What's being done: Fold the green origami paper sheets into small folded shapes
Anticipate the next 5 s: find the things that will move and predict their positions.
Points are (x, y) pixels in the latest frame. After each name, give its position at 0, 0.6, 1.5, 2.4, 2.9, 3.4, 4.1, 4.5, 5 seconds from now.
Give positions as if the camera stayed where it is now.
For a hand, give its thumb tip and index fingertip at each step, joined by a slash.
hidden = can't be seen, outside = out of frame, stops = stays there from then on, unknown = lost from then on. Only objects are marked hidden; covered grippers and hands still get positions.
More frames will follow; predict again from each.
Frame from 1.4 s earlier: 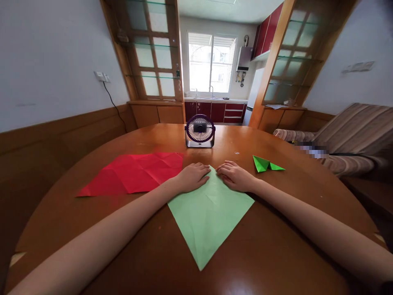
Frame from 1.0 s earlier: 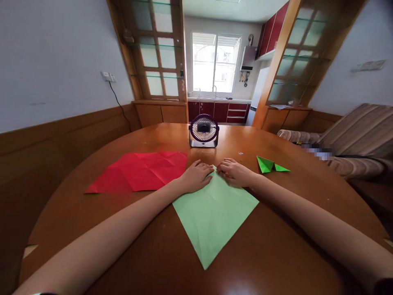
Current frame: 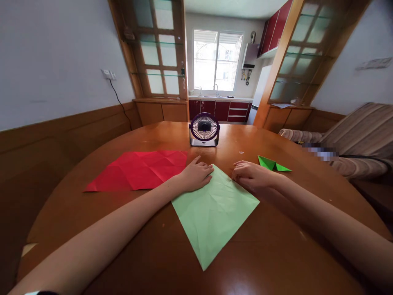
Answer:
light green origami paper sheet: (212, 209) (212, 210) (223, 216) (224, 208) (226, 200) (223, 199) (222, 193) (219, 193) (218, 198)
left hand: (212, 177)/(214, 172) (210, 173)/(206, 166) (215, 183)/(220, 177) (204, 171)/(210, 167) (202, 169)/(197, 172) (197, 166)/(195, 168) (211, 182)/(212, 171) (207, 180)/(212, 173) (206, 178)/(207, 179)
right hand: (237, 179)/(237, 185) (230, 184)/(232, 180) (228, 186)/(231, 182) (239, 182)/(239, 178) (239, 175)/(242, 175) (238, 175)/(241, 175) (234, 172)/(232, 168) (236, 176)/(230, 168) (239, 185)/(226, 178)

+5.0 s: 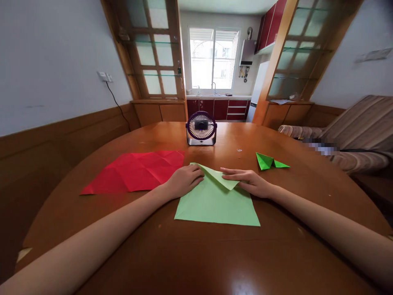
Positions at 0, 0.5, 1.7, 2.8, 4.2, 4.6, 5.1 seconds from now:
left hand: (203, 178)/(205, 178) (202, 179)/(206, 170) (205, 182)/(212, 173) (212, 186)/(216, 174) unknown
right hand: (236, 183)/(222, 177) (237, 191)/(222, 183) (232, 196)/(219, 189) (233, 199)/(219, 193) stops

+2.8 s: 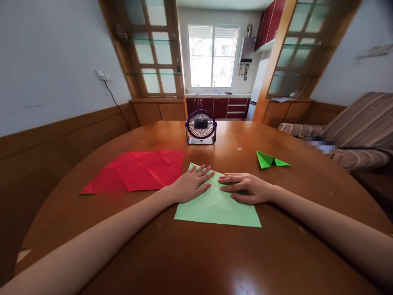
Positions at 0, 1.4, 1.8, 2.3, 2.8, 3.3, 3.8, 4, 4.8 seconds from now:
light green origami paper sheet: (215, 197) (215, 198) (215, 198) (216, 199) (215, 198) (218, 199) (228, 203) (228, 202) (230, 207)
right hand: (234, 198)/(219, 192) (233, 197)/(221, 192) (233, 198)/(220, 194) (233, 198)/(220, 194) (234, 198)/(221, 194) (233, 195)/(226, 195) (232, 189)/(231, 193) (224, 184)/(225, 186) (211, 182)/(219, 182)

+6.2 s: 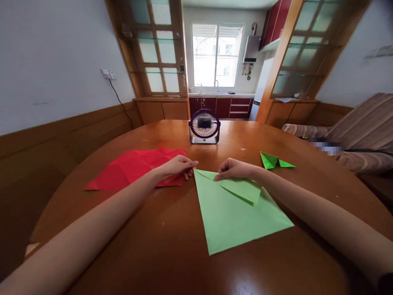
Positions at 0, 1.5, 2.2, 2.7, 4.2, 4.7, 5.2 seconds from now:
left hand: (202, 163)/(195, 172) (208, 172)/(198, 179) (208, 172)/(195, 180) (204, 174)/(198, 178) (202, 175)/(196, 179) (199, 176)/(196, 174) (208, 182)/(213, 181)
right hand: (214, 180)/(223, 181) (221, 182)/(221, 179) (224, 185)/(220, 180) (224, 185)/(221, 180) (232, 185)/(230, 181) stops

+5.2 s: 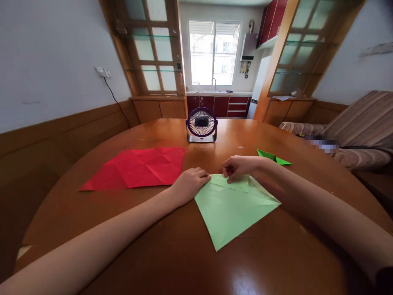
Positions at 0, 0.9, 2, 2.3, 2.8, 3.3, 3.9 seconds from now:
left hand: (205, 181)/(210, 180) (212, 189)/(218, 183) (212, 190)/(219, 186) (212, 190)/(217, 184) (212, 188)/(215, 181) (200, 175)/(204, 179) (198, 177)/(204, 179)
right hand: (229, 184)/(227, 178) (228, 184)/(228, 179) (231, 187)/(222, 183) (231, 187)/(219, 181) stops

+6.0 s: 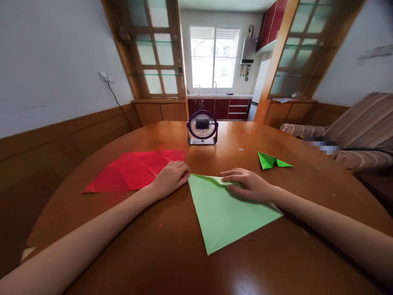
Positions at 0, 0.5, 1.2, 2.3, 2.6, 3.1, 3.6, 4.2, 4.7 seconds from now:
left hand: (190, 173)/(189, 176) (194, 178)/(197, 180) (199, 186)/(205, 180) (199, 187)/(204, 179) (199, 188)/(208, 179) stops
right hand: (230, 188)/(220, 183) (228, 188)/(216, 181) (225, 191)/(216, 182) (227, 198)/(213, 186) (228, 197)/(215, 185) (228, 197)/(215, 184) (228, 198)/(215, 186) (228, 197)/(215, 187) (222, 193)/(221, 194)

